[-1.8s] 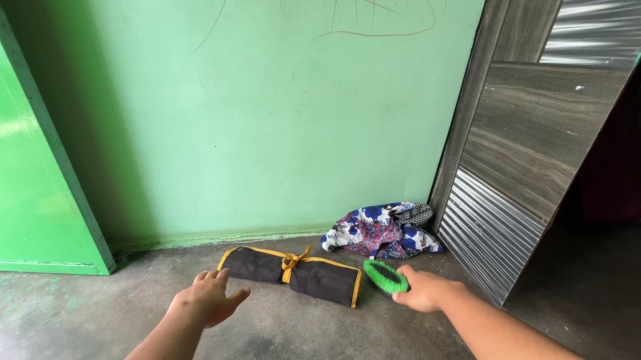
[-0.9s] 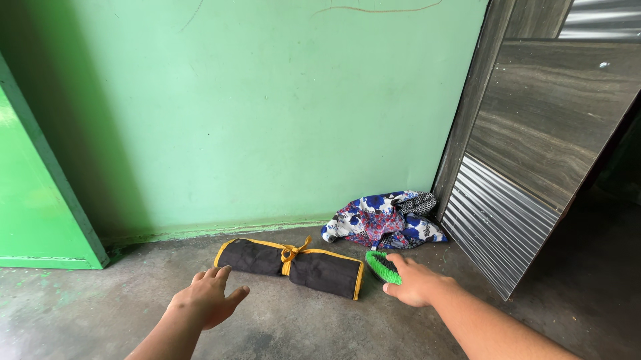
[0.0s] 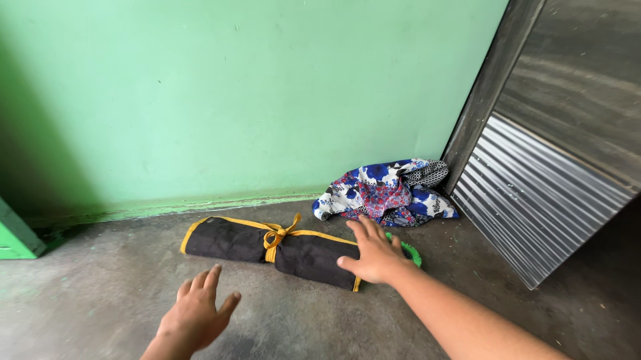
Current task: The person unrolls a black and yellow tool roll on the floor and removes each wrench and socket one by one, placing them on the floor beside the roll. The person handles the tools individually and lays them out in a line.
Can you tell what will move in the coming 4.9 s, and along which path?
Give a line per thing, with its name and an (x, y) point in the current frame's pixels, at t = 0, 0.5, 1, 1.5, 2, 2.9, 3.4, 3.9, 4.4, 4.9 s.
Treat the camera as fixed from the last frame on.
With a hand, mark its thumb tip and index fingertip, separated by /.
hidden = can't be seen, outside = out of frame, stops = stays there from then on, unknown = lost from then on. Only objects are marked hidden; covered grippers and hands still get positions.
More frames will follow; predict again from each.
black and yellow tool roll: (272, 250) (271, 247) (268, 278) (276, 336) outside outside outside outside outside outside
left hand: (237, 296)/(214, 263) (267, 264)/(234, 283) (290, 277)/(244, 272) (304, 357)/(256, 332) outside outside/(294, 358) outside/(293, 357) outside (317, 332)/(313, 327) (280, 331)/(281, 320)
right hand: (341, 263)/(352, 219) (319, 279)/(333, 229) (273, 342)/(303, 319) outside outside/(317, 356) outside outside outside (326, 237)/(329, 258) (338, 240)/(342, 232)

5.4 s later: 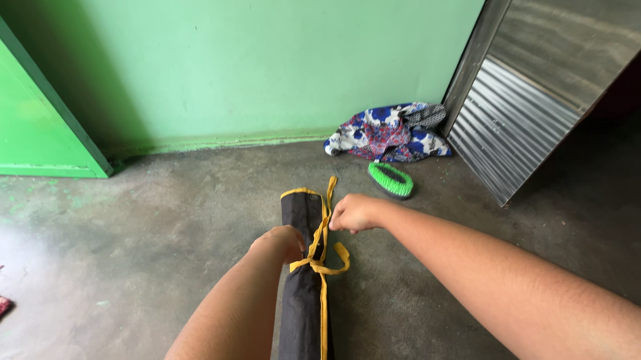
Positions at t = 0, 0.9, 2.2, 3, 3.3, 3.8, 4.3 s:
black and yellow tool roll: (303, 272) (302, 268) (297, 234) (292, 231) (294, 235) (300, 234) (294, 234)
left hand: (291, 257)/(305, 249) (293, 252)/(295, 245) (285, 229)/(286, 218) (201, 190)/(164, 196) (272, 206)/(270, 202) (326, 246)/(318, 234) (298, 214)/(287, 219)
right hand: (332, 228)/(335, 228) (313, 269)/(318, 265) (307, 236)/(307, 215) (372, 157)/(422, 142) (346, 199)/(354, 200) (334, 217)/(338, 226) (328, 221)/(330, 228)

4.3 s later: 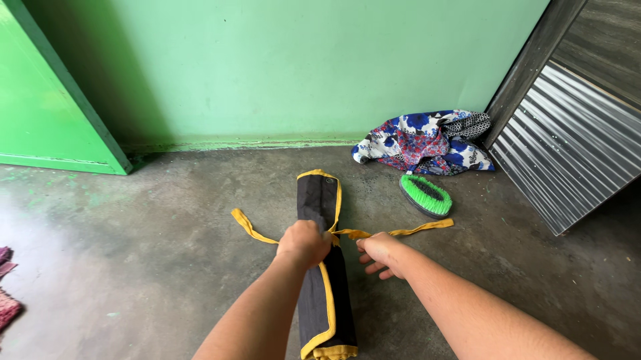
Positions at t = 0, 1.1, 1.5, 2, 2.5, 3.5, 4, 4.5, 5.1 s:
black and yellow tool roll: (322, 255) (319, 256) (313, 257) (320, 257) (308, 268) (299, 254) (303, 251) (310, 253) (335, 254)
left hand: (329, 234)/(316, 237) (294, 229)/(287, 238) (281, 238)/(271, 240) (327, 256)/(304, 230) (234, 155)/(247, 172) (275, 245)/(278, 226) (281, 254)/(270, 234) (303, 274)/(288, 240) (299, 284)/(290, 248)
right hand: (360, 242)/(361, 248) (318, 229)/(327, 232) (304, 243)/(325, 238) (290, 207)/(300, 212) (278, 160)/(297, 164) (295, 267)/(308, 239) (332, 258)/(349, 221) (342, 247)/(339, 223) (408, 247)/(404, 226)

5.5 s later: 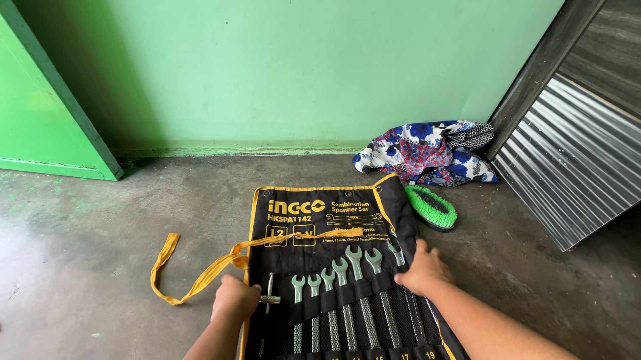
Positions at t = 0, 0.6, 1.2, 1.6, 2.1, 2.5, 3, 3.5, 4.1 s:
black and yellow tool roll: (335, 275) (310, 278) (274, 294) (272, 294) (280, 288) (281, 288) (287, 283) stops
left hand: (256, 285)/(239, 282) (217, 269)/(203, 267) (203, 303)/(204, 295) (276, 291)/(278, 270) (279, 301)/(282, 290) (285, 308)/(282, 290) (293, 306)/(289, 285) (285, 313)/(290, 286) (313, 309)/(303, 280)
right hand: (398, 278)/(422, 240) (414, 278)/(417, 253) (376, 289)/(363, 260) (368, 292)/(387, 281) (404, 286)/(409, 293) (384, 291)/(380, 272) (380, 291)/(378, 272) (376, 297)/(374, 272) (375, 260)/(367, 237)

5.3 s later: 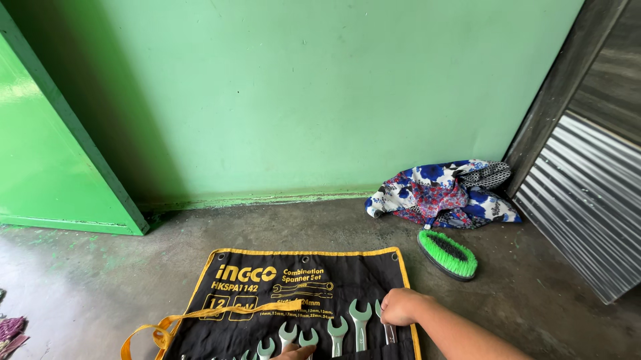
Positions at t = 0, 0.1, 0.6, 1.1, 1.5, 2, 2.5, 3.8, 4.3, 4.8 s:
largest silver combination wrench: (392, 345) (392, 345) (392, 345) (392, 345) (425, 356) (417, 350) (444, 261) (237, 287) (151, 329) outside
left hand: (311, 355)/(313, 346) (309, 357)/(310, 347) outside/(271, 352) outside outside/(375, 331) outside/(375, 327) outside/(375, 323) (264, 261)/(264, 264) (166, 310)/(160, 328) outside
right hand: (384, 321)/(385, 313) (389, 320)/(389, 300) outside outside (411, 319)/(424, 315) (393, 322)/(408, 314) (444, 220)/(453, 219) (272, 210)/(277, 225) (231, 261)/(245, 265) (164, 339)/(179, 344)

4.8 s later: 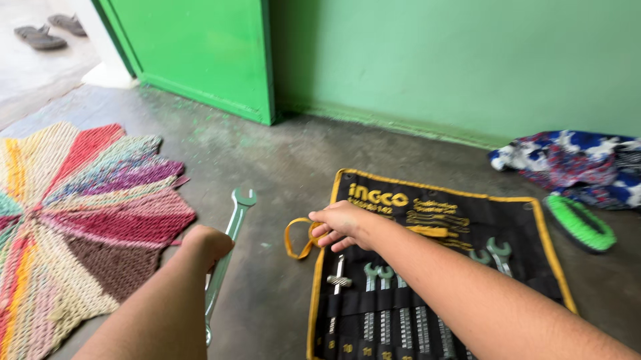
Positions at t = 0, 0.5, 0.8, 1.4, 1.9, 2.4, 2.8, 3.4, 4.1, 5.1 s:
largest silver combination wrench: (221, 266) (223, 278) (225, 270) (229, 218) stops
large silver combination wrench: (505, 268) (505, 268) (505, 268) (505, 268) (505, 268) (505, 268) (505, 268) (517, 286) (515, 235) (516, 192)
left hand: (232, 247)/(219, 259) (226, 271)/(217, 279) (229, 265)/(217, 258) (358, 178)/(335, 171) (449, 196)/(417, 187) (460, 228)/(437, 219) (472, 240)/(459, 232) (478, 220)/(464, 242) (488, 233)/(468, 238) (453, 207)/(443, 206)
right hand: (313, 214)/(316, 222) (303, 226)/(306, 231) (327, 211)/(330, 216) (502, 191)/(508, 186) (574, 208)/(571, 208) (537, 234)/(536, 223) (500, 258)/(498, 249) (493, 261)/(503, 251) (496, 216)/(510, 224) (546, 156)/(528, 176)

